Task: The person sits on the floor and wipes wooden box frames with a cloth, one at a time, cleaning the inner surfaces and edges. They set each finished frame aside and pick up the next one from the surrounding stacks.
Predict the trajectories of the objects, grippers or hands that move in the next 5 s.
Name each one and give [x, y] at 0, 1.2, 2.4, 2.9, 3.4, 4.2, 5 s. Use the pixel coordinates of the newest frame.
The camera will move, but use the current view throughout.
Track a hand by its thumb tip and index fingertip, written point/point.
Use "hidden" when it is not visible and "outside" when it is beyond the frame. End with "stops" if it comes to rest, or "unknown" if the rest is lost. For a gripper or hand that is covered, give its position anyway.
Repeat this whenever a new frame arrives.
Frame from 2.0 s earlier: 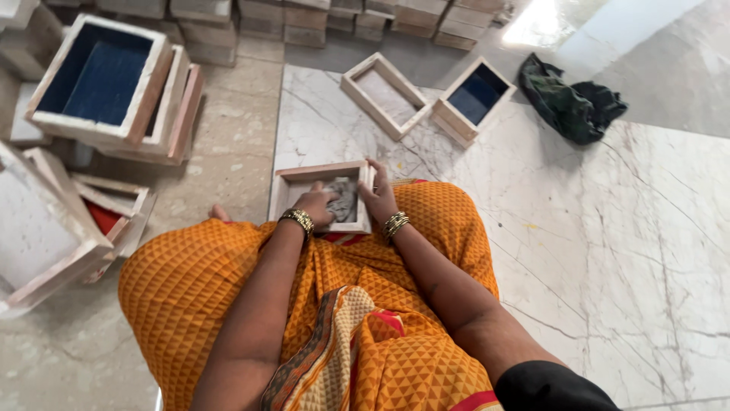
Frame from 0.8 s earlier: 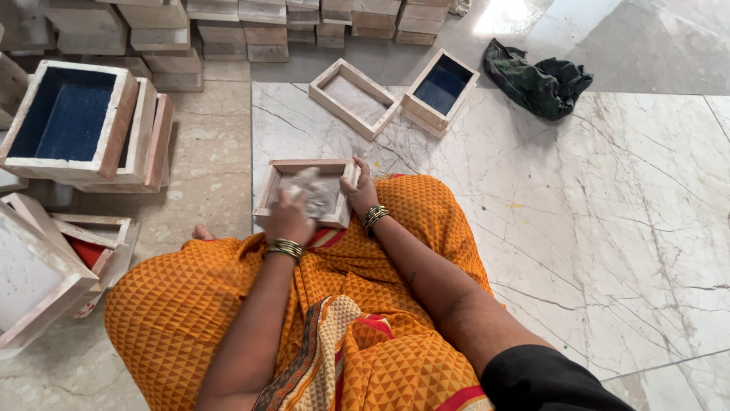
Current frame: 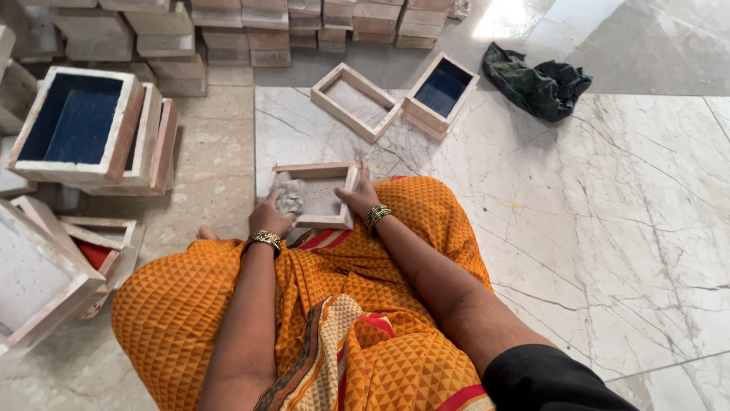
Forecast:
shallow wooden box with pale interior: [315, 195] [307, 210] [321, 193] [310, 204] [306, 205] [305, 186] [314, 198]
crumpled grey cloth: [287, 196] [307, 179] [287, 198] [308, 200] [310, 202] [241, 161] [271, 164]
left hand: [299, 218]/[284, 187] [312, 192]/[301, 166] [295, 222]/[291, 198] [309, 223]/[300, 194] [308, 226]/[301, 196] [256, 178]/[225, 153] [275, 177]/[250, 157]
right hand: [331, 187]/[364, 151] [346, 201]/[345, 154] [353, 191]/[359, 147] [343, 196]/[344, 150] [340, 197]/[339, 152] [336, 178]/[345, 138] [342, 168]/[341, 151]

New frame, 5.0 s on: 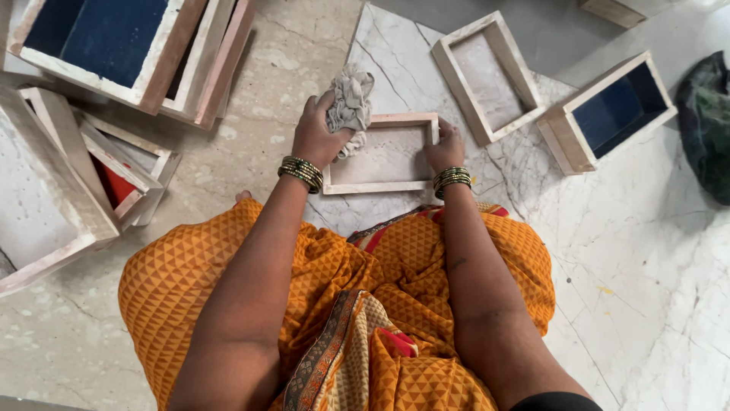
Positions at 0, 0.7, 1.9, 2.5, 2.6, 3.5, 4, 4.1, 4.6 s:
shallow wooden box with pale interior: [380, 154] [374, 160] [387, 149] [365, 153] [363, 158] [388, 160] [383, 162] [391, 163] [379, 157]
crumpled grey cloth: [350, 107] [367, 142] [508, 91] [421, 117] [388, 122] [416, 118] [401, 128] [444, 125] [433, 124]
left hand: [349, 126]/[329, 89] [371, 162]/[355, 118] [380, 131]/[379, 140] [353, 151]/[326, 128] [350, 154]/[324, 133] [373, 208]/[338, 141] [376, 212]/[340, 147] [373, 209]/[338, 146] [369, 146]/[340, 125]
right hand: [426, 134]/[434, 112] [380, 162]/[371, 119] [521, 104]/[504, 83] [425, 122]/[439, 100] [390, 149]/[398, 111] [421, 132]/[418, 116] [413, 136]/[405, 123] [454, 129]/[450, 113] [437, 119]/[440, 100]

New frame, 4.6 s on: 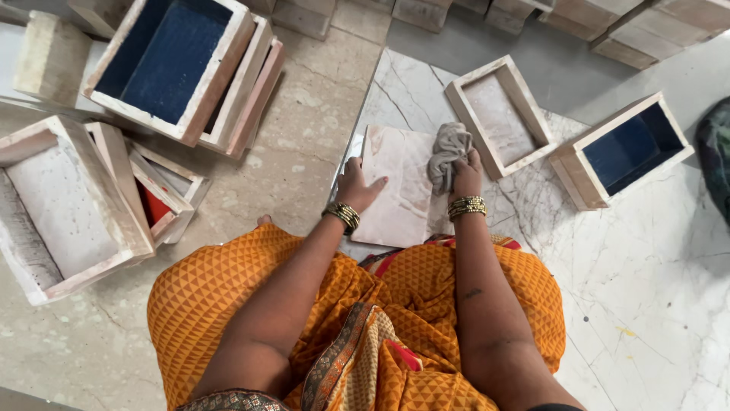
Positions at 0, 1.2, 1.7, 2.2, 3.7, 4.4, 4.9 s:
shallow wooden box with pale interior: [396, 186] [386, 189] [391, 183] [384, 194] [387, 197] [368, 197] [365, 196]
crumpled grey cloth: [449, 155] [401, 164] [350, 192] [419, 164] [434, 178] [419, 177] [425, 184]
left hand: [386, 175]/[359, 155] [378, 201]/[356, 168] [371, 191]/[358, 172] [377, 204]/[354, 169] [378, 207]/[370, 170] [345, 196]/[332, 154] [343, 197]/[331, 156]
right hand: [453, 151]/[456, 133] [380, 193]/[401, 162] [351, 212]/[350, 190] [396, 182]/[414, 152] [414, 197]/[429, 173] [414, 189]/[421, 166] [411, 189]/[422, 168]

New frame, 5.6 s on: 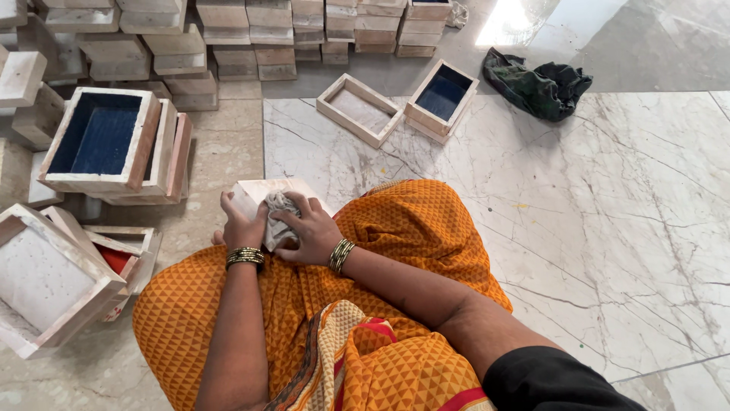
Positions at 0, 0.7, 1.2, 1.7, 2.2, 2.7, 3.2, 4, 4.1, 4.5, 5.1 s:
shallow wooden box with pale interior: [277, 209] [278, 204] [298, 215] [288, 204] [289, 203] stops
crumpled grey cloth: [281, 218] [301, 201] [328, 191] [321, 157] [324, 180] [326, 174] [285, 202] [277, 201] [280, 207] [294, 226] [319, 207]
left hand: [268, 202]/[225, 185] [270, 212]/[238, 181] [292, 224]/[284, 191] [277, 203]/[250, 194] [279, 201]/[250, 195] [266, 186]/[239, 196] [267, 187]/[247, 197] [262, 191]/[244, 201] [262, 190]/[244, 200] [256, 191]/[240, 203] [262, 192]/[241, 203]
right hand: [283, 249]/[276, 215] [299, 239]/[294, 198] [327, 227]/[322, 186] [323, 181]/[315, 154] [328, 194]/[308, 171] [326, 185]/[314, 162] [293, 216]/[275, 198] [273, 195]/[270, 184] [275, 209]/[264, 198] [293, 241]/[298, 224] [314, 230]/[311, 222]

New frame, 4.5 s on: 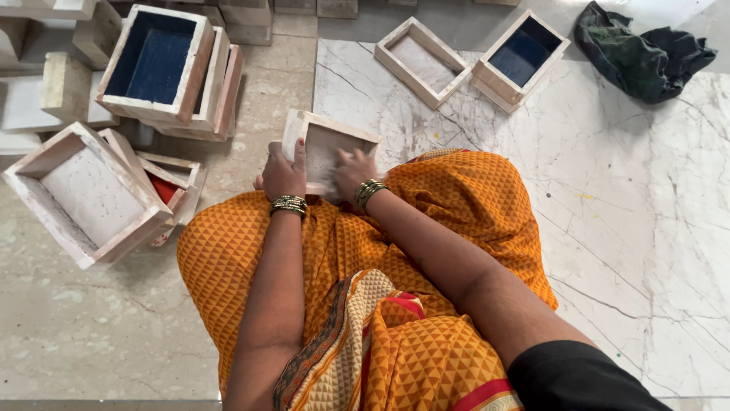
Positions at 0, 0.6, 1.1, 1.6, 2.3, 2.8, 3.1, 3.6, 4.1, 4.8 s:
shallow wooden box with pale interior: [331, 153] [333, 146] [343, 146] [351, 139] [369, 142] [365, 140] [365, 144] stops
crumpled grey cloth: [335, 180] [362, 164] [361, 143] [343, 150] [376, 173] [372, 174] [341, 175] [386, 160] [349, 177] [360, 177]
left hand: [303, 139]/[285, 149] [309, 141]/[286, 149] [302, 143]/[291, 158] [311, 152]/[301, 159] [334, 186]/[317, 149] [334, 186]/[313, 148] [332, 193]/[310, 149] [328, 190]/[309, 152] [330, 189]/[308, 153] [326, 191]/[299, 158]
right hand: [333, 195]/[340, 179] [355, 187]/[353, 178] [370, 147]/[363, 128] [358, 160]/[345, 147] [380, 174]/[378, 172] [381, 177]/[379, 171] [350, 185]/[340, 176] [395, 163]/[395, 161] [368, 177]/[355, 168] [368, 184]/[359, 167]

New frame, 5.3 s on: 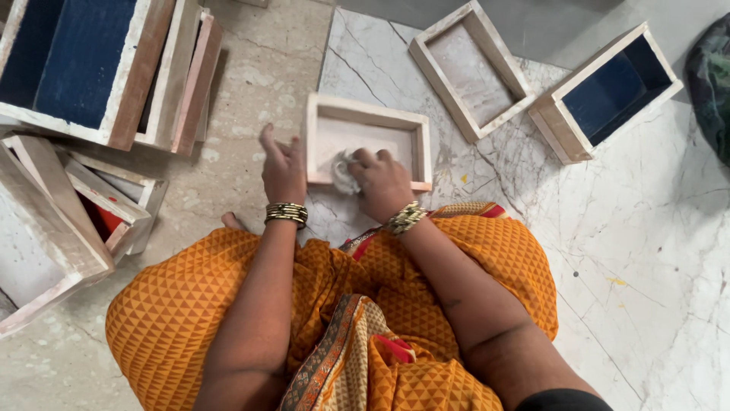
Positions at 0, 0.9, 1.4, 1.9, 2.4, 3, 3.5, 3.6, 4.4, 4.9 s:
shallow wooden box with pale interior: [368, 144] [489, 75] stops
crumpled grey cloth: [347, 172] [495, 62] [404, 109] [433, 120] [448, 124] [406, 137] [395, 158] [391, 160] [384, 167] [425, 133]
wooden box with dark blue interior: [78, 64] [78, 64] [78, 64] [78, 64] [78, 64] [78, 64] [78, 64] [52, 38] [70, 41] [181, 72]
left hand: [302, 146]/[275, 130] [348, 142]/[340, 127] [336, 182]/[332, 177] [378, 196]/[369, 174] [406, 203]/[391, 178] [393, 191]/[386, 186] [161, 66]/[165, 71] [113, 48]/[108, 70] [110, 73]/[115, 99] [194, 113]/[189, 119]
right hand: [359, 187]/[350, 168] [485, 78]/[494, 67] [403, 119]/[413, 102] [423, 116]/[433, 103] [446, 117]/[457, 95] [404, 131]/[404, 121] [389, 149]/[391, 132] [385, 151]/[385, 142] [377, 157]/[378, 159] [427, 121]/[433, 110]

